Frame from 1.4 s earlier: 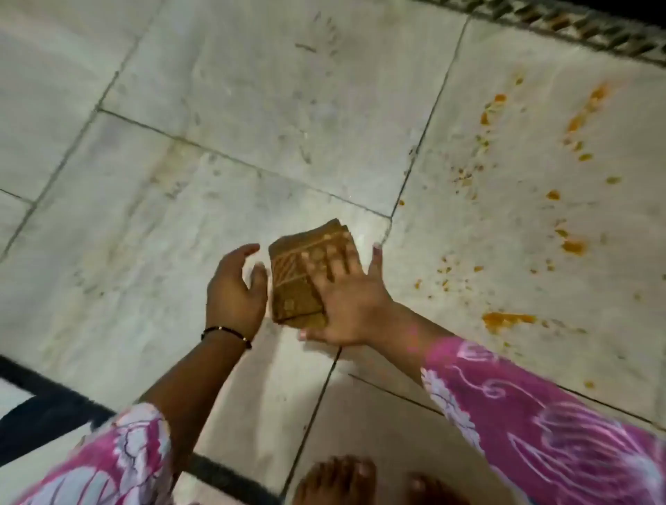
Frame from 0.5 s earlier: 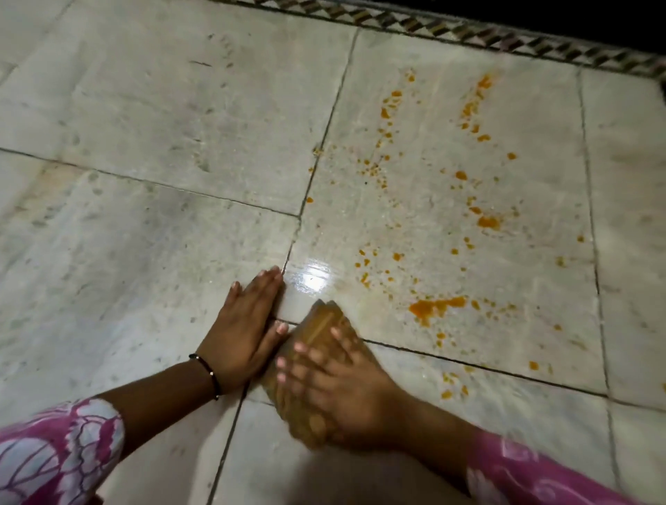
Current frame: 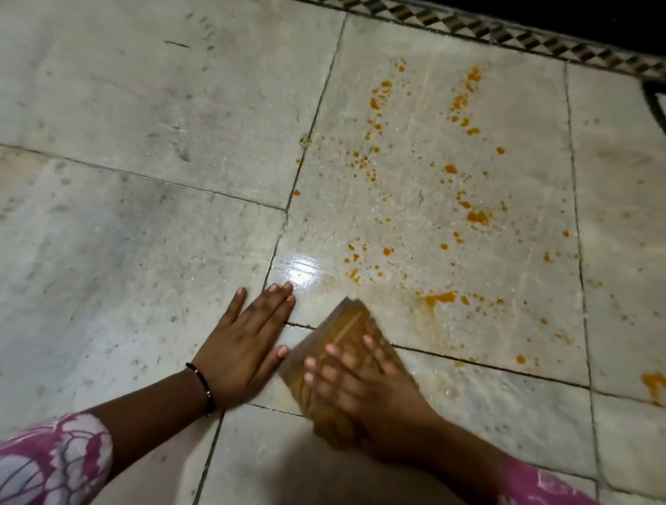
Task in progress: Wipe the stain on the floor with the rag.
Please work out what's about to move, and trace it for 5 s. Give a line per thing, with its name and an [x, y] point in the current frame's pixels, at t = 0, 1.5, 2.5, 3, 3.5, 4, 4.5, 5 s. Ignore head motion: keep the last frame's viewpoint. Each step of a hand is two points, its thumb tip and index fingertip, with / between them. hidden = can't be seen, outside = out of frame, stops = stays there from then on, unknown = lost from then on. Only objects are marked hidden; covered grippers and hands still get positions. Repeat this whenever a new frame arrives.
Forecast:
folded brown rag: [349, 373] [450, 388] [547, 414] [492, 403] [463, 385] [464, 342] [478, 323] [417, 287]
left hand: [290, 343]/[290, 296] [324, 361]/[332, 304] [339, 405]/[359, 350] [331, 406]/[358, 353] [305, 368]/[312, 296] [305, 365]/[310, 295] [304, 365]/[310, 295] [302, 362]/[305, 294]
right hand: [337, 416]/[312, 369] [425, 423]/[419, 360] [503, 440]/[521, 374] [463, 444]/[459, 377] [436, 430]/[424, 363] [432, 377]/[439, 312] [441, 356]/[450, 296] [398, 330]/[393, 266]

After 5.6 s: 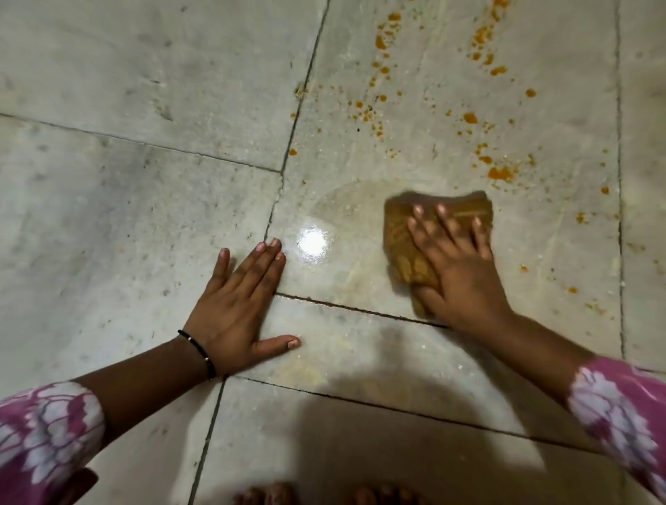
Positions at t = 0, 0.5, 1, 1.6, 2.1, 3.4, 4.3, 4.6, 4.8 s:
folded brown rag: [438, 248] [449, 249] [471, 243] [500, 318] [472, 277] [392, 327] [377, 177] [295, 200] [365, 159]
left hand: [301, 336]/[279, 258] [296, 335]/[278, 264] [288, 336]/[281, 273] [313, 338]/[328, 273] [311, 337]/[323, 271] [286, 298]/[271, 228] [288, 285]/[246, 218] stops
right hand: [409, 280]/[408, 218] [409, 284]/[420, 214] [431, 274]/[444, 212] [456, 348]/[468, 279] [453, 322]/[442, 254] [385, 379]/[361, 307] [351, 222]/[354, 154] [289, 247]/[265, 190] [339, 193]/[340, 133]

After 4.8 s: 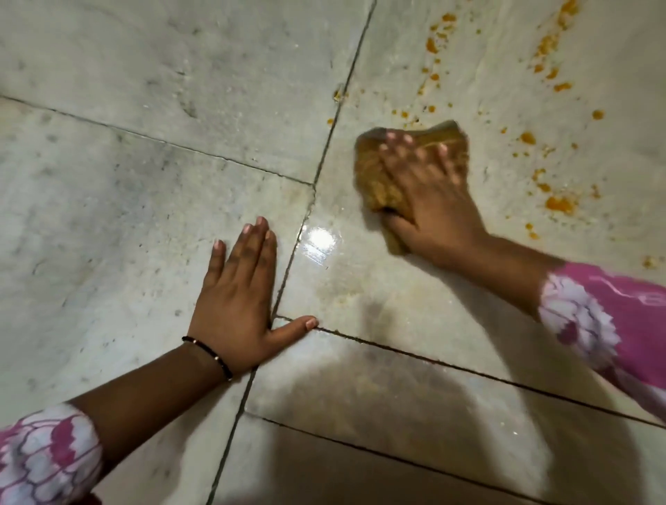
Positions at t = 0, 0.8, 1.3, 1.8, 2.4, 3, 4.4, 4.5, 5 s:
folded brown rag: [411, 179] [425, 342] [481, 435] outside outside outside outside outside outside
left hand: [313, 313]/[269, 235] [317, 312]/[273, 234] [379, 384]/[373, 294] [376, 407]/[393, 323] [440, 374]/[455, 301] [558, 419]/[537, 313] [633, 483]/[606, 363] [633, 483]/[602, 364] [634, 482]/[608, 363]
right hand: [378, 215]/[383, 146] [395, 393]/[393, 312] [448, 481]/[446, 394] outside/[541, 498] outside/[610, 500] outside/[652, 440] outside [648, 459]/outside outside

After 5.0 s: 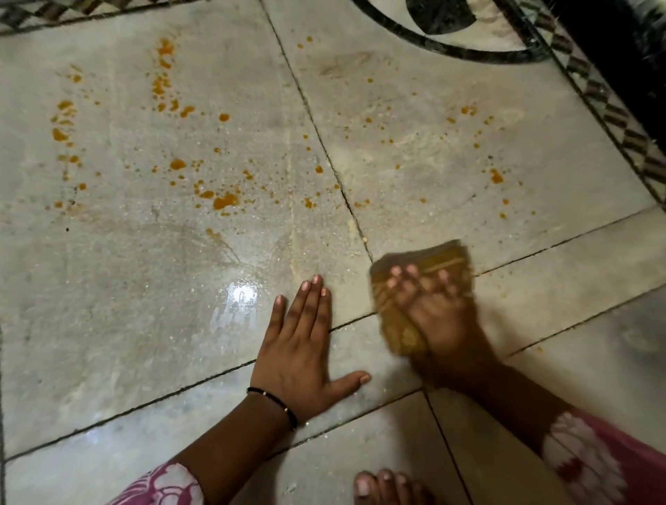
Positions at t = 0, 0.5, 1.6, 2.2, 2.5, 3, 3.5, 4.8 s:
folded brown rag: [423, 297] [475, 299] [531, 264] [537, 241] [572, 264] [537, 260] [500, 216] [446, 265]
left hand: [368, 369]/[325, 291] [368, 367]/[326, 290] [415, 346]/[379, 277] [415, 346]/[379, 277] [415, 336]/[385, 270] [410, 293]/[381, 233] [409, 292]/[380, 233] [411, 291]/[363, 226]
right hand: [399, 335]/[393, 279] [438, 330]/[443, 276] [491, 287]/[505, 237] [496, 262]/[517, 215] [541, 288]/[550, 240] [501, 297]/[515, 243] [472, 247]/[479, 197] [422, 300]/[415, 259]

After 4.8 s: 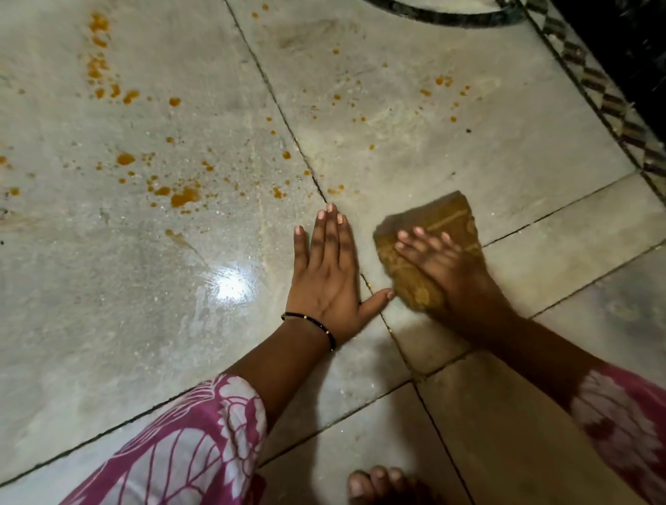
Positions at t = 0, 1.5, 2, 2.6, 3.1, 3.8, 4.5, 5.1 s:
folded brown rag: [429, 250] [455, 173] [451, 200] [468, 214] [487, 267] [481, 163] [471, 108] [461, 70]
left hand: [393, 281]/[338, 214] [339, 301]/[307, 238] [337, 298]/[304, 238] [339, 299]/[305, 238] [337, 300]/[306, 236] [422, 200]/[391, 146] [422, 201]/[388, 151] [421, 204]/[386, 153]
right hand: [406, 288]/[396, 245] [438, 204]/[423, 161] [440, 229]/[421, 188] [444, 230]/[429, 188] [470, 304]/[454, 251] [449, 159]/[476, 124] [424, 109]/[445, 73] [427, 65]/[440, 34]

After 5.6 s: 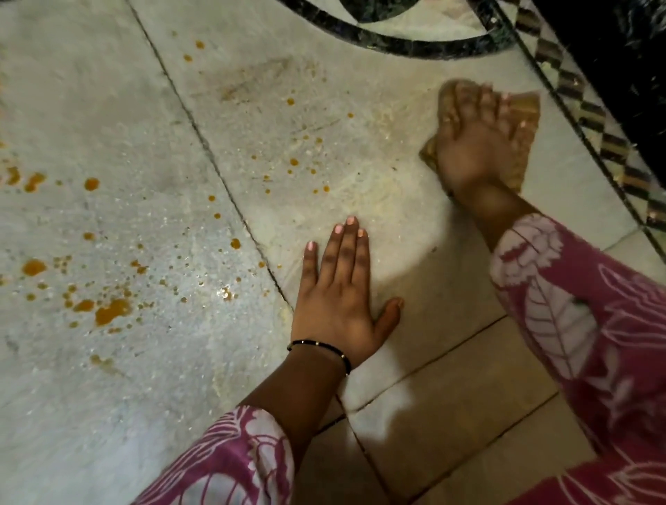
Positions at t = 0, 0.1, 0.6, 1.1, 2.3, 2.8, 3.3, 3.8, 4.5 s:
folded brown rag: [484, 137] [445, 126] [486, 147] [488, 186] [135, 387] [123, 415] [159, 484] [209, 461] [192, 372]
left hand: [397, 293]/[358, 229] [396, 293]/[357, 229] [397, 294]/[356, 230] [396, 296]/[356, 232] [48, 447]/[71, 338] [38, 473]/[23, 379] [51, 488]/[35, 387] stops
right hand: [449, 116]/[469, 82] [407, 119]/[421, 80] [452, 132]/[471, 91] [458, 182]/[458, 143] [92, 476]/[82, 423] [75, 491]/[69, 414] outside/[102, 472] [160, 492]/[174, 413] [137, 378]/[143, 311]

